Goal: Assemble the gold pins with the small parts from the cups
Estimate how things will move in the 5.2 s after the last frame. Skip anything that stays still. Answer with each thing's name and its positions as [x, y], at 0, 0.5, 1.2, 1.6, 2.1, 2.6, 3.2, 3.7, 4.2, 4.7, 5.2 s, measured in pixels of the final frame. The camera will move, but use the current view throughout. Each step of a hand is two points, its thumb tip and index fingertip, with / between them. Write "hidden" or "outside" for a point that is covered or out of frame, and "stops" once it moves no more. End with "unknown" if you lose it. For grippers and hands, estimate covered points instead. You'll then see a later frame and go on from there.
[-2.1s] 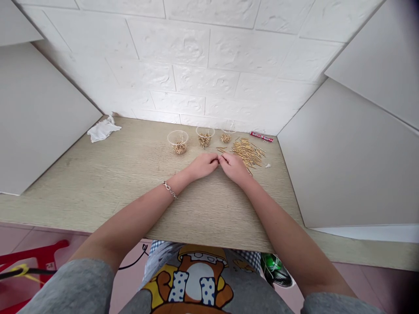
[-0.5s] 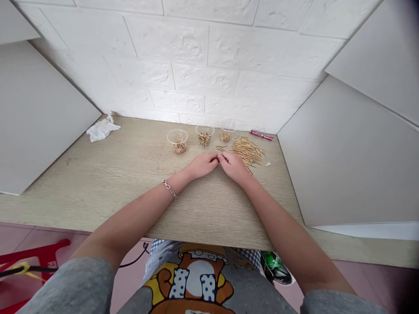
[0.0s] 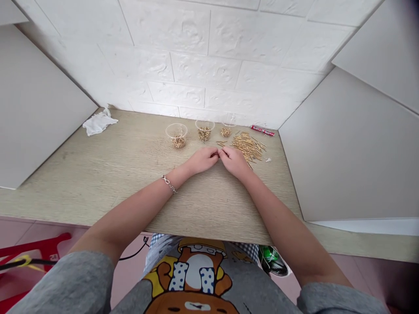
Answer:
right hand: [219, 152]/[223, 160] [219, 152]/[222, 160] [220, 150]/[220, 157] [220, 151]/[217, 152] [221, 150]/[217, 150] [220, 152]/[217, 152] [220, 151]/[218, 153] stops

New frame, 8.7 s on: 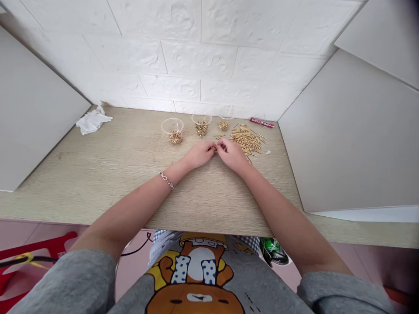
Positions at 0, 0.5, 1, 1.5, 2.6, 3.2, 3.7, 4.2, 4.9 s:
left hand: [214, 149]/[215, 156] [215, 148]/[214, 157] [216, 148]/[215, 157] [215, 149]/[216, 156] [214, 148]/[218, 154] [216, 148]/[220, 133] [217, 143]/[217, 151] [216, 141]/[214, 151] [218, 143]/[213, 153]

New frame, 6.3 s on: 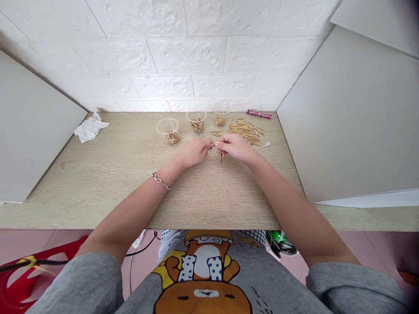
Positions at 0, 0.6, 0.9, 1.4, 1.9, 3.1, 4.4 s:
right hand: [215, 145]/[216, 149] [211, 145]/[214, 148] [210, 147]/[215, 150] [211, 143]/[212, 148] [228, 134]/[222, 136] [216, 123]/[221, 119] [216, 129]/[219, 123]

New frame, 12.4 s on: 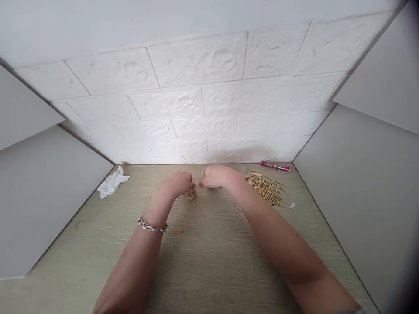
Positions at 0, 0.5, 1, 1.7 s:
left hand: [193, 185]/[190, 191] [191, 168]/[188, 182] [230, 218]/[226, 220] [230, 220]/[230, 222]

